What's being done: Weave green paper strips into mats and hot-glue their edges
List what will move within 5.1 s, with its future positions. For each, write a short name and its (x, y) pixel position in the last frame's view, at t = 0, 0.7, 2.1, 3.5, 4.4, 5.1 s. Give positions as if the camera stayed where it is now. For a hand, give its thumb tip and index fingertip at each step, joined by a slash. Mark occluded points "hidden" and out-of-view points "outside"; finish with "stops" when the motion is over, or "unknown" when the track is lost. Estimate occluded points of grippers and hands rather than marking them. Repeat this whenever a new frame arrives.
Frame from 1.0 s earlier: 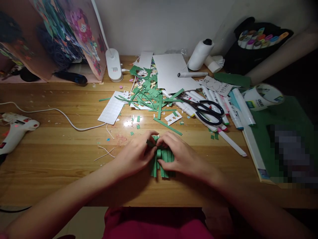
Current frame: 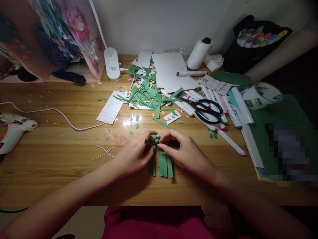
green paper strip: (151, 143) (149, 141) (170, 150) (166, 146) (168, 148) (167, 150)
left hand: (155, 148)/(160, 137) (154, 147)/(158, 142) (157, 149)/(158, 149) (161, 148)/(159, 148) (163, 151)/(160, 149) (164, 149)/(159, 149)
right hand: (160, 145)/(161, 144) (163, 138)/(161, 137) (166, 150)/(163, 150) (166, 146)/(165, 145) (168, 141)/(167, 137) (176, 154)/(172, 153)

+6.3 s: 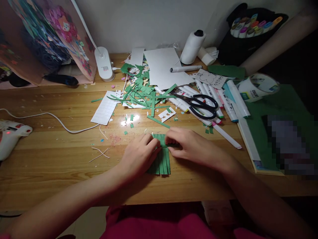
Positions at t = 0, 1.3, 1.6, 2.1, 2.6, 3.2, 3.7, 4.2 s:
left hand: (159, 147)/(156, 147) (164, 147)/(162, 146) (163, 146)/(162, 145) (163, 147)/(162, 146) (163, 148)/(162, 146) (166, 151)/(164, 145) (162, 144)/(161, 146) (164, 146)/(161, 146)
right hand: (170, 146)/(170, 148) (173, 156)/(171, 148) (170, 162)/(169, 149) (169, 145)/(169, 146) (167, 142)/(168, 140) (167, 135)/(169, 134) (169, 140)/(168, 136) (169, 140)/(169, 122)

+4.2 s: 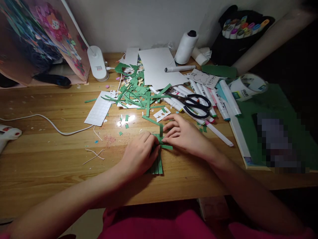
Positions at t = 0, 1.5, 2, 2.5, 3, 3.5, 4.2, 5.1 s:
green woven paper mat: (156, 156) (151, 151) (151, 152) (151, 151) (151, 152) (157, 152) (152, 154) (151, 154)
green paper strip: (164, 147) (153, 145) (153, 145) (153, 145) (152, 145) (162, 145) hidden (155, 145)
green paper strip: (153, 121) (153, 121) (153, 121) (153, 121) (153, 121) (153, 121) hidden (177, 101)
left hand: (159, 146)/(156, 146) (157, 172)/(161, 159) (158, 175)/(162, 161) (158, 175)/(162, 160) (159, 175)/(161, 160) (154, 146)/(150, 151) (146, 130)/(144, 132) unknown
right hand: (164, 140)/(163, 122) (160, 146)/(164, 148) (160, 146)/(163, 149) (159, 148)/(159, 147) (153, 146)/(151, 146) (158, 128)/(160, 133) (155, 134)/(151, 133) (184, 104)/(183, 104)

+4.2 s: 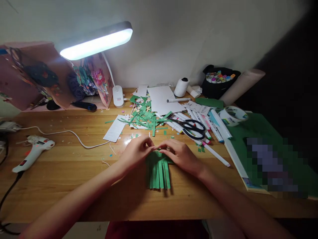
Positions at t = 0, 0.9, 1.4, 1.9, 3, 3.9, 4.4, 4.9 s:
green paper strip: hidden (179, 124) (171, 137) (160, 165) (160, 167) (154, 179) hidden hidden
right hand: (161, 150)/(158, 148) (183, 127)/(182, 127) (173, 137)/(173, 137) (155, 166)/(152, 166) (155, 167)/(153, 168) (155, 175)/(148, 170) (154, 181)/(151, 167) (154, 169)/(152, 166)

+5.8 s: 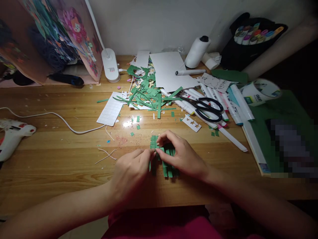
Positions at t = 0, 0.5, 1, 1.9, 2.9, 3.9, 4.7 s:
left hand: (152, 156)/(152, 157) (152, 155)/(151, 158) (150, 155)/(155, 148) (154, 161)/(157, 155) (152, 172)/(158, 158) (156, 161)/(158, 156) (157, 158)/(160, 156)
right hand: (159, 149)/(159, 144) (159, 150)/(154, 138) (161, 147)/(153, 133) (167, 155)/(160, 146) (167, 154)/(166, 157) (167, 154)/(166, 157) (170, 157)/(172, 150)

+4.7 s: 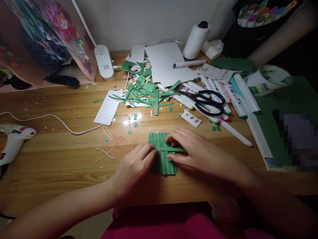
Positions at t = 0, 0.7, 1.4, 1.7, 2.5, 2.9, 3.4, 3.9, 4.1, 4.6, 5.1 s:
green paper strip: (170, 149) (163, 146) (155, 146) (156, 137) (172, 149) (172, 149) (173, 150) (173, 150) (164, 150) stops
left hand: (154, 157)/(158, 154) (158, 150)/(158, 152) (158, 150)/(159, 144) (160, 152)/(160, 144) (158, 150)/(161, 150) (159, 154)/(163, 152) (161, 153)/(161, 152) stops
right hand: (168, 155)/(169, 148) (165, 163)/(160, 151) (163, 145)/(163, 143) (162, 141)/(159, 138) (170, 150)/(166, 149) (169, 149)/(169, 148) (171, 155)/(167, 152) (176, 161)/(167, 155) (172, 163)/(170, 160) (167, 162)/(173, 165) (167, 150)/(168, 151)

